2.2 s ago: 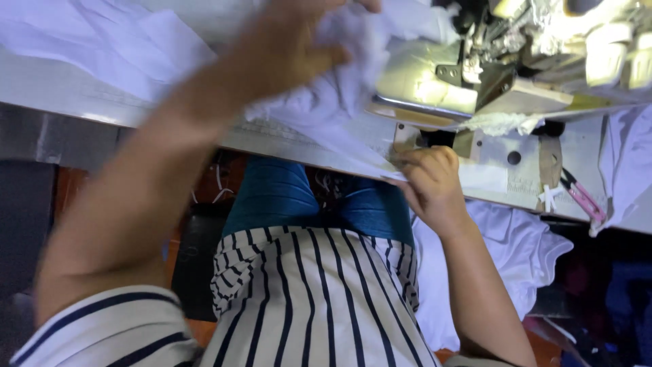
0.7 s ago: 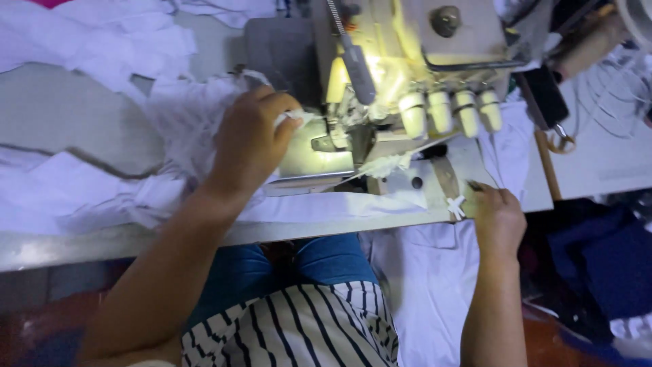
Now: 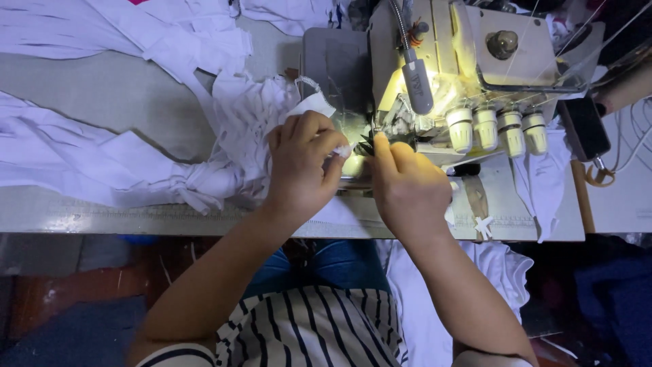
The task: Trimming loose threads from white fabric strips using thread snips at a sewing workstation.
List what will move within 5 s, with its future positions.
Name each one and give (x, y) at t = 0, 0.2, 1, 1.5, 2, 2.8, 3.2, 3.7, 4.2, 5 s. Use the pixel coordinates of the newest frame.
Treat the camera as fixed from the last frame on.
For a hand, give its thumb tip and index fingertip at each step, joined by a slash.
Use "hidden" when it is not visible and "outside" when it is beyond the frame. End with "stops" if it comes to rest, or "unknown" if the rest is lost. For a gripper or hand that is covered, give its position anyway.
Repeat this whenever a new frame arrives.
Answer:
pink-handled thread snips: (368, 146) (382, 162) (450, 247) (430, 269) (309, 237) (390, 224) (392, 222) (413, 230) (439, 265) (459, 249)
bundle of white fabric strips: (239, 143) (245, 145) (261, 169) (261, 169) (253, 158) (262, 156) (266, 155) (259, 156) (256, 155) (234, 174)
left hand: (341, 158)/(340, 152) (343, 177)/(349, 176) (345, 254)/(352, 252) (208, 233)/(210, 226) (138, 211)/(130, 178) (146, 202)/(135, 169) (145, 202)/(131, 171) (137, 209)/(125, 177) (239, 248)/(235, 240) (356, 172)/(377, 168)
right hand: (377, 155)/(379, 138) (398, 169)/(394, 159) (480, 229)/(471, 219) (432, 246)/(430, 252) (325, 225)/(327, 208) (411, 209)/(410, 205) (414, 212)/(412, 203) (425, 209)/(421, 215) (417, 247)/(419, 241) (437, 225)/(447, 215)

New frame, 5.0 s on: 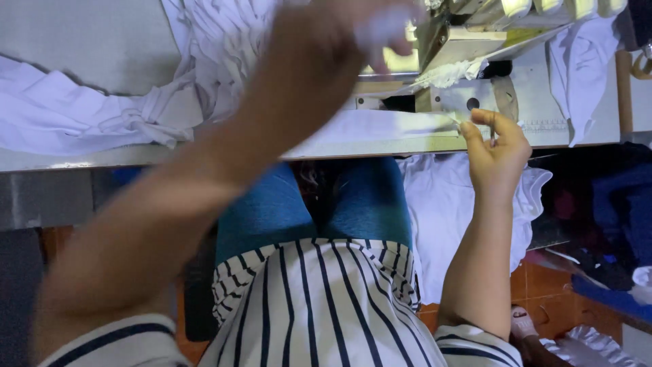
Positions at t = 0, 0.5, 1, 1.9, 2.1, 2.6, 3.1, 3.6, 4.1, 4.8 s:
pink-handled thread snips: (493, 139) (505, 126) (471, 134) (323, 189) (321, 196) (461, 133) (408, 150) (309, 185) (393, 162) (335, 176)
bundle of white fabric strips: (229, 76) (196, 70) (220, 66) (226, 86) (227, 82) (242, 69) (218, 69) (221, 78) (224, 71) (224, 71)
left hand: (377, 45)/(403, 36) (343, 52)/(356, 54) (364, 130)/(377, 157) (296, 202)/(299, 215) (292, 203)/(298, 203) (261, 120)/(252, 116) (267, 157)/(274, 163) (270, 188)/(277, 193) (257, 135)/(264, 138) (287, 166)/(293, 172)
right hand: (461, 127)/(473, 114) (475, 116)/(488, 121) (456, 139)/(470, 130) (305, 185)/(316, 195) (310, 192)/(317, 195) (447, 138)/(434, 135) (400, 148)/(390, 136) (299, 175)/(300, 190) (364, 169)/(372, 161) (332, 155)/(323, 174)

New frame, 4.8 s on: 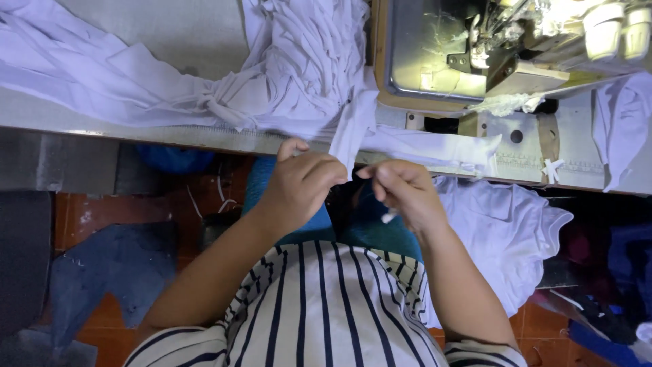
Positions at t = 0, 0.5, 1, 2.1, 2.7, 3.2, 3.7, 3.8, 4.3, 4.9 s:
pink-handled thread snips: (381, 186) (389, 167) (492, 159) (384, 203) (513, 167) (410, 176) (358, 183) (365, 190) (501, 158) (425, 196)
left hand: (340, 170)/(345, 176) (338, 173)/(343, 176) (359, 106)/(351, 96) (365, 204)/(371, 205) (352, 115)/(344, 121) (340, 184)/(334, 191) (331, 203)/(326, 212) (337, 208)/(333, 215) (381, 131)/(368, 110) (347, 202)/(347, 200)
right hand: (383, 165)/(368, 182) (381, 144)/(378, 148) (478, 164)/(473, 152) (365, 221)/(367, 188) (509, 177)/(508, 152) (396, 171)/(387, 166) (355, 170)/(353, 194) (367, 183)/(351, 191) (475, 165)/(476, 153) (430, 184)/(420, 187)

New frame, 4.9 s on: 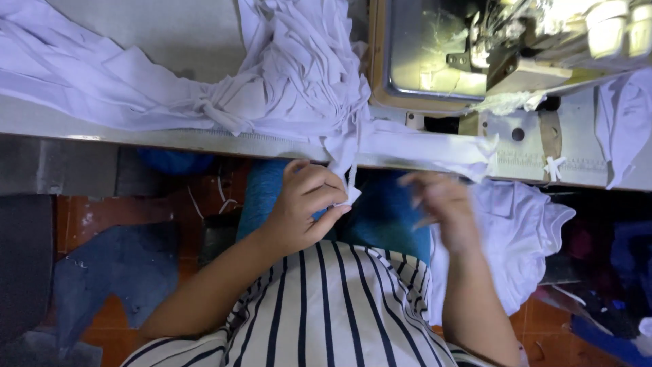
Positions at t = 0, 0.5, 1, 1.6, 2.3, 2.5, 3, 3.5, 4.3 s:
pink-handled thread snips: (426, 197) (372, 199) (500, 150) (363, 183) (407, 190) (481, 173) (417, 195) (511, 139) (526, 156)
left hand: (347, 204)/(347, 202) (348, 210)/(351, 211) (364, 132)/(362, 134) (329, 187)/(334, 189) (352, 141)/(357, 130) (353, 112)/(354, 101) (386, 183)/(382, 187) (242, 138)/(230, 73) (255, 98)/(272, 59)
right hand: (430, 185)/(420, 187) (371, 200)/(354, 187) (494, 162)/(496, 141) (362, 167)/(359, 193) (388, 194)/(391, 178) (478, 170)/(467, 156) (421, 187)/(409, 179) (475, 149)/(495, 162) (492, 159)/(508, 176)

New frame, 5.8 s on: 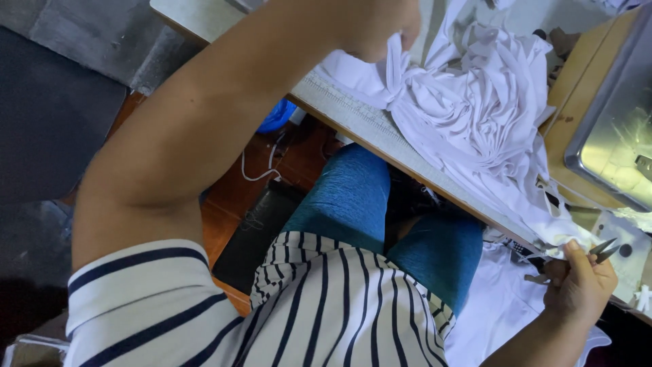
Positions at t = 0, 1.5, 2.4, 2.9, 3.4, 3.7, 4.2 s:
pink-handled thread snips: (599, 254) (585, 255) (574, 274) (430, 85) (452, 68) (475, 36) (433, 92)
bundle of white fabric strips: (469, 112) (486, 100) (482, 111) (505, 105) (508, 101) (518, 99) (501, 99)
thin white fabric tie: hidden hidden (400, 79) (403, 51) (397, 62) (405, 58) (400, 62)
right hand: (572, 243)/(583, 266) (558, 246)/(569, 264) (557, 247)/(561, 243) (400, 94)/(407, 73) (423, 63)/(424, 75) (438, 38)/(443, 30) (400, 99)/(413, 81)

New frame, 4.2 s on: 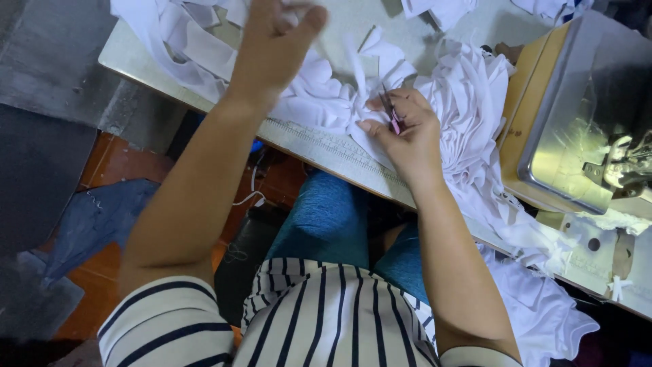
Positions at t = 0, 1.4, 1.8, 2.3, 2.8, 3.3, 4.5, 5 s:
pink-handled thread snips: (391, 112) (389, 111) (390, 110) (396, 100) (398, 91) (391, 179) (365, 170) (367, 168)
bundle of white fabric strips: (453, 117) (451, 123) (456, 125) (456, 125) (462, 122) (436, 119) stops
thin white fabric tie: (357, 87) (354, 87) (350, 120) (346, 145) stops
left hand: (323, 22)/outside (348, 119)/(344, 117) (344, 150)/(339, 149) (313, 137)/(319, 140) (339, 85)/(356, 86) (351, 71)/(368, 61) (259, 130)/(262, 95) unknown
right hand: (361, 122)/(371, 103) (364, 124)/(373, 110) (370, 122)/(376, 111) (378, 105)/(382, 96) (380, 98)/(389, 99) (408, 182)/(402, 140) (378, 177)/(379, 136) (378, 179)/(380, 138)

